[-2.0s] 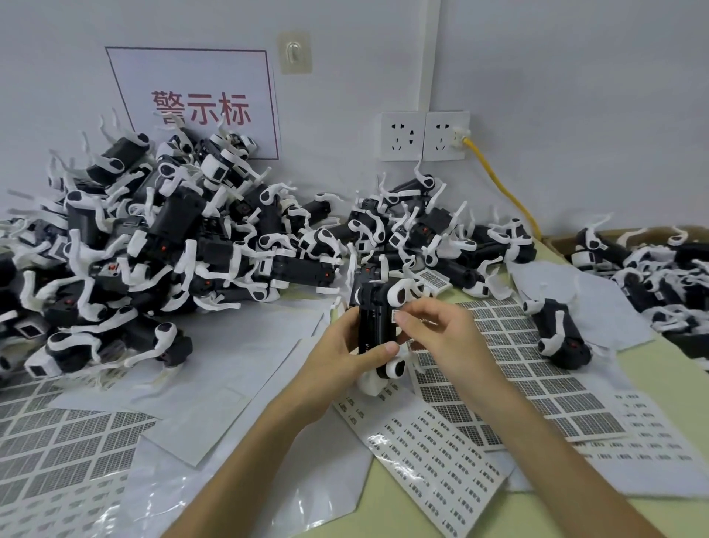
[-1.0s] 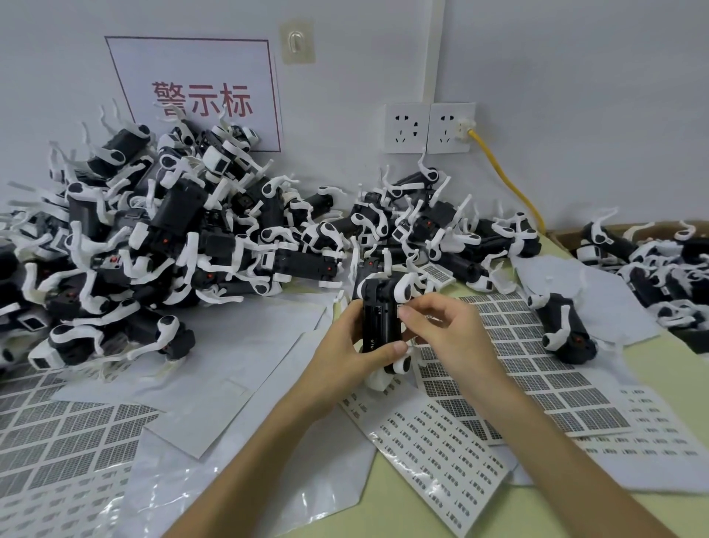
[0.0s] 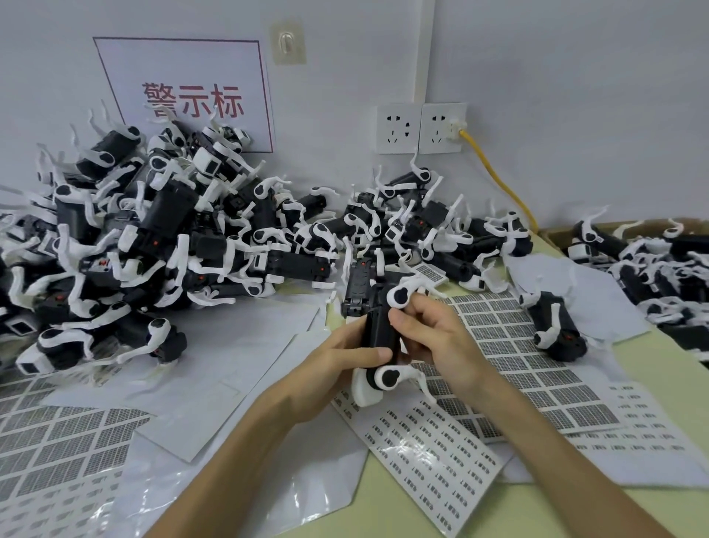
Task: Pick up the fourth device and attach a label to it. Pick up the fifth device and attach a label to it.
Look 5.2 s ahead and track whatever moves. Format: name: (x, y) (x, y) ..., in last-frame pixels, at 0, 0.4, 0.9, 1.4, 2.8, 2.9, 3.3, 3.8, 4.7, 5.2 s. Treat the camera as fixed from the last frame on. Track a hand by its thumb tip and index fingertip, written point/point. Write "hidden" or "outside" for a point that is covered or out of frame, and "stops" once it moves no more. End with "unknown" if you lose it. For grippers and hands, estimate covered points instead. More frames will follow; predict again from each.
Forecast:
black and white robot dog toy: (382, 336) (379, 332) (379, 327) (355, 315) hidden hidden hidden hidden hidden hidden
black and white robot dog toy: (359, 285) (359, 285) (359, 285) (359, 285) (359, 285) (359, 285) (362, 301) (359, 288) (382, 285) (381, 312)
glossy white sheet of small labels: (417, 448) (417, 448) (417, 448) (417, 448) (417, 448) (417, 448) (387, 426) (406, 430) stops
left hand: (390, 354)/(402, 331) (390, 346)/(403, 333) (388, 335)/(404, 331) (351, 298)/(390, 323) (350, 312)/(343, 287) (350, 318)/(344, 290) (320, 297)/(324, 304) (317, 292)/(331, 285) (350, 300)/(345, 280) (371, 329)/(372, 294)
right hand: (389, 314)/(401, 332) (390, 309)/(411, 331) (390, 303)/(411, 327) (405, 304)/(395, 268) (450, 288)/(438, 287) (440, 293)/(428, 294) (429, 301)/(417, 300) (377, 337)/(397, 261) (420, 291)/(402, 274) (407, 306)/(389, 292)

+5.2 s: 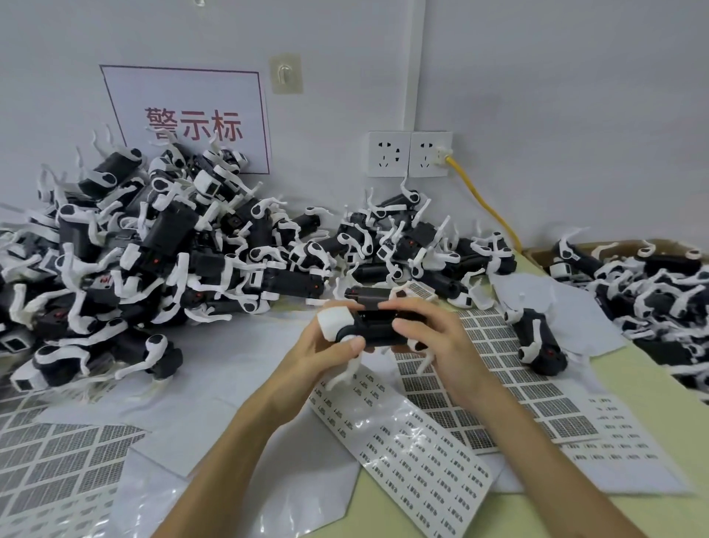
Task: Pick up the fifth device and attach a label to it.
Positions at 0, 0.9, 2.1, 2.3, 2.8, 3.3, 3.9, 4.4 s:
black and white robot dog toy: (374, 327) (413, 311) (386, 311) stops
glossy white sheet of small labels: (399, 444) (399, 444) (410, 426) (408, 426) (411, 426) (412, 426) (401, 442) (401, 442)
left hand: (364, 344)/(365, 311) (349, 344)/(335, 366) (358, 327)/(356, 310) (354, 322)/(355, 306) (363, 333)/(363, 304) (353, 334)/(358, 317) (371, 336)/(374, 338) (370, 336)/(378, 333)
right hand: (398, 322)/(381, 309) (410, 312)/(409, 299) (373, 345)/(370, 334) (362, 360)/(359, 335) (368, 360)/(368, 346) (381, 348)/(372, 343) (388, 332)/(372, 319) (382, 336)/(384, 335)

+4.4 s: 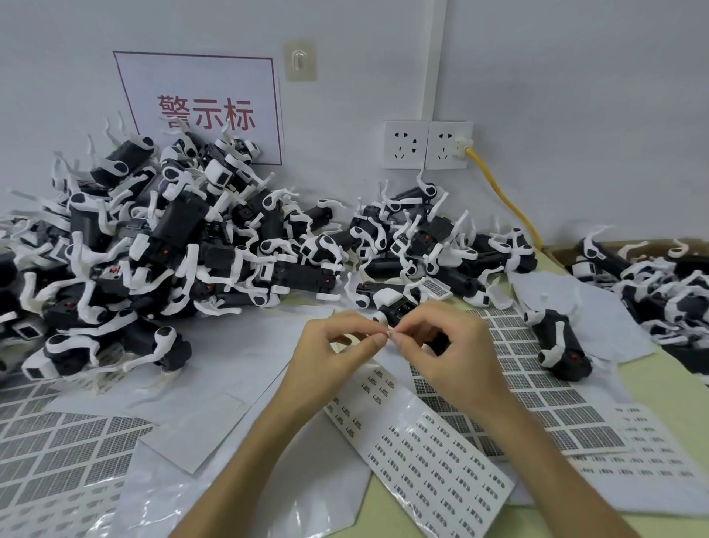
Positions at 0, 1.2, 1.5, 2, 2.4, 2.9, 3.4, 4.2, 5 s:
black and white robot dog toy: (405, 312) (394, 335) (392, 349) (365, 307) (382, 320) (388, 330) (389, 332) (386, 338) (386, 344)
left hand: (382, 335)/(391, 332) (331, 287)/(364, 312) (371, 318)/(390, 324) (363, 311)/(353, 280) (385, 323)/(361, 282) (400, 343)/(366, 290) (402, 350)/(368, 293) (401, 355)/(371, 296) (383, 349)/(389, 286)
right hand: (395, 335)/(398, 334) (431, 315)/(413, 285) (424, 313)/(415, 283) (436, 294)/(437, 279) (416, 311)/(409, 310) (406, 314)/(403, 316) (404, 317)/(402, 321) (398, 322)/(411, 336) (405, 320)/(414, 359)

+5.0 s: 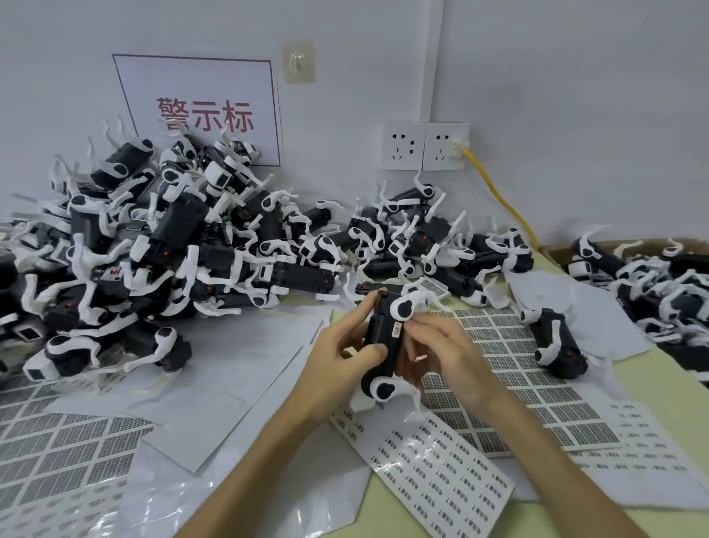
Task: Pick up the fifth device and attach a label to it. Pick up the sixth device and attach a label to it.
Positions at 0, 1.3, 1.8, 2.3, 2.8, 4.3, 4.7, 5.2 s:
black and white robot dog toy: (384, 343) (352, 322) (374, 365) hidden hidden hidden hidden hidden
black and white robot dog toy: (377, 288) (377, 288) (377, 288) (377, 288) (377, 288) (304, 290) (295, 318) (297, 311)
glossy white sheet of small labels: (418, 455) (418, 455) (418, 455) (418, 455) (415, 454) (390, 401) (391, 391) (410, 351)
left hand: (382, 348)/(387, 286) (354, 311)/(367, 324) (329, 298)/(399, 345) (295, 286)/(349, 303) (401, 380)/(402, 368) (326, 293)/(326, 291) (291, 292)/(306, 350) (295, 291)/(276, 317)
right hand: (404, 319)/(412, 357) (414, 313)/(424, 337) (403, 342)/(388, 328) (498, 276)/(502, 256) (413, 305)/(409, 284) (398, 284)/(395, 257) (379, 336)/(373, 302) (405, 292)/(396, 265)

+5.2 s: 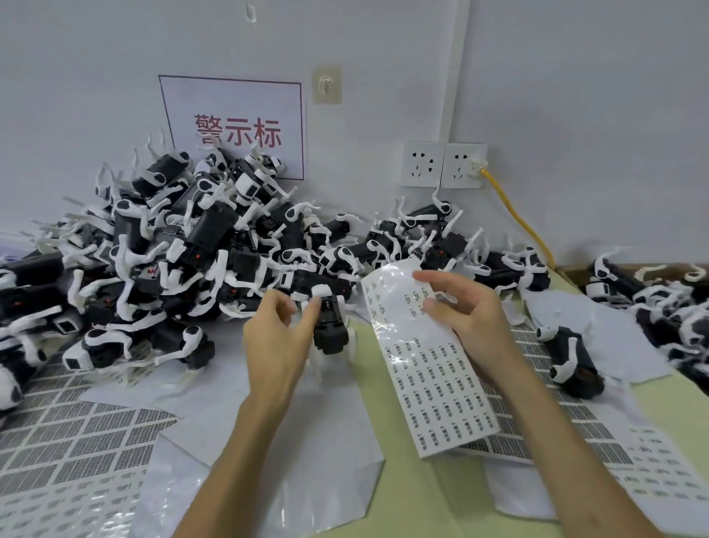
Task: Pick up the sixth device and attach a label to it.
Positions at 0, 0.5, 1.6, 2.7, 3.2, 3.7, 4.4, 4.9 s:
black and white robot dog toy: (328, 323) (328, 323) (328, 323) (328, 323) (328, 323) (328, 323) (345, 325) (286, 296)
glossy white sheet of small labels: (427, 358) (407, 375) (386, 370) (386, 363) (394, 380) (394, 380) (392, 364) (370, 397)
left hand: (316, 297)/(297, 320) (371, 312)/(380, 319) (359, 302)/(384, 311) (356, 312)/(347, 287) (382, 318)/(381, 316) (372, 313)/(375, 312) (344, 351)/(358, 314) (280, 269)/(275, 284)
right hand: (422, 302)/(414, 276) (399, 311)/(396, 289) (382, 316)/(383, 298) (395, 310)/(400, 300) (386, 317)/(389, 277) (384, 313)/(382, 310) (389, 321)/(396, 309) (373, 348)/(377, 337)

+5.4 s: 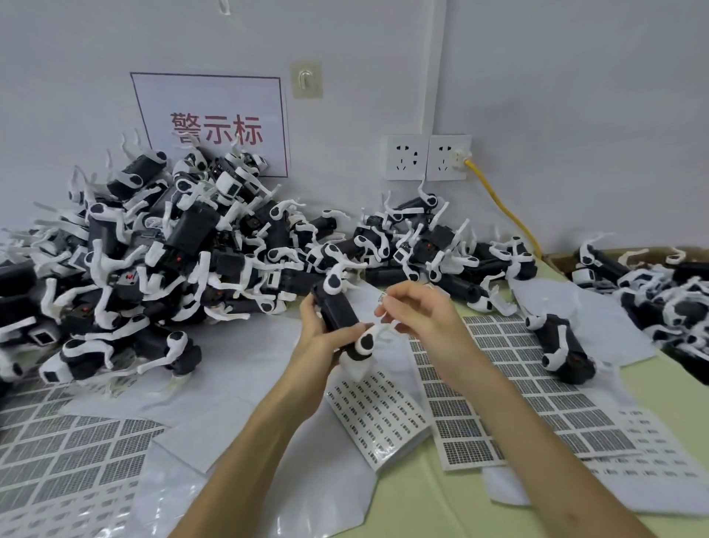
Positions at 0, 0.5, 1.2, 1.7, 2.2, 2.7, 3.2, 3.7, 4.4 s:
black and white robot dog toy: (341, 319) (358, 321) (360, 325) (360, 325) (360, 327) (370, 331) (374, 335) (376, 336) (358, 343)
left hand: (365, 330)/(339, 291) (385, 333)/(348, 278) (394, 343)/(356, 281) (392, 344)/(356, 282) (392, 344)/(356, 283) (390, 344)/(371, 290) (393, 352)/(381, 293) (391, 350)/(384, 291) (353, 309)/(385, 333)
right hand: (383, 301)/(379, 303) (377, 304)/(372, 314) (376, 309)/(375, 317) (378, 308)/(374, 316) (376, 311)/(376, 320) (374, 306)/(380, 327) (382, 314)/(392, 333) (379, 316)/(400, 333) (390, 324)/(376, 294)

